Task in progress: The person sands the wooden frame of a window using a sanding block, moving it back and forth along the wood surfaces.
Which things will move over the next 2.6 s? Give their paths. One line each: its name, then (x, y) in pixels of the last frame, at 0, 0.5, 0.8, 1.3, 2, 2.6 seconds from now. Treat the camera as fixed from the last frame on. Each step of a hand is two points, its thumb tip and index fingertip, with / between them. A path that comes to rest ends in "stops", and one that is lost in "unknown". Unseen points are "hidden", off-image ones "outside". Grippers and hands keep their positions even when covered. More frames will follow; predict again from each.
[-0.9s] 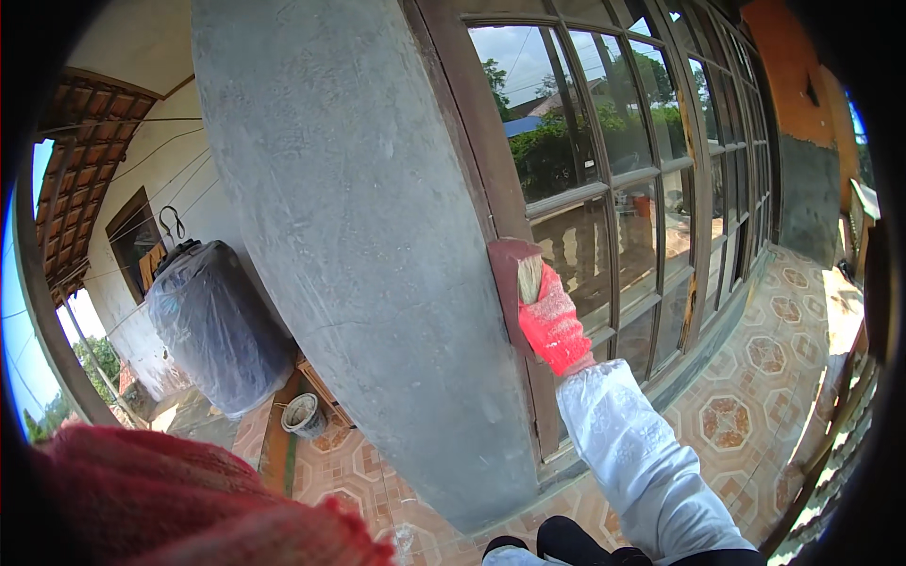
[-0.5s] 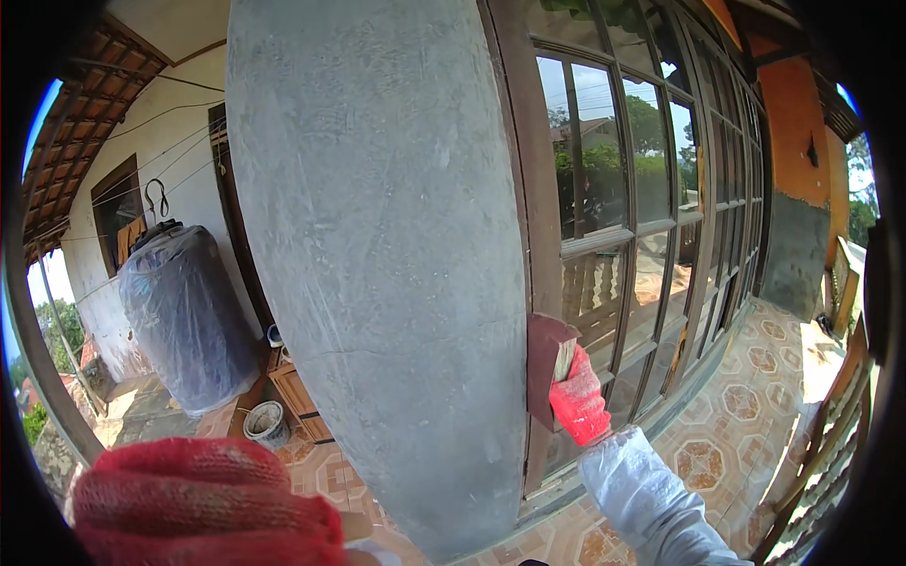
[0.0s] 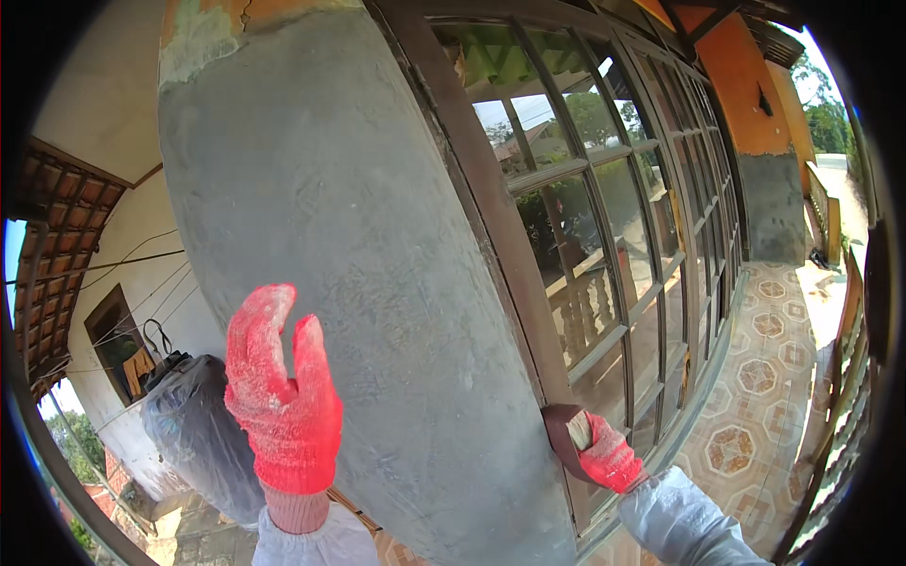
wooden sanding block with maroon sandpaper: (568, 433) (549, 389) (536, 312) (535, 368) (512, 348) (488, 286)
left hand: (306, 333)/(291, 303) (361, 272)/(343, 236) (363, 270)/(347, 234) (376, 262)/(372, 222) (353, 263)/(357, 223) (357, 265)/(360, 224)
right hand: (572, 434)/(575, 411) (555, 394)/(563, 372) (538, 351)/(555, 319) (538, 394)/(549, 360) (525, 382)/(533, 327) (497, 347)/(512, 277)

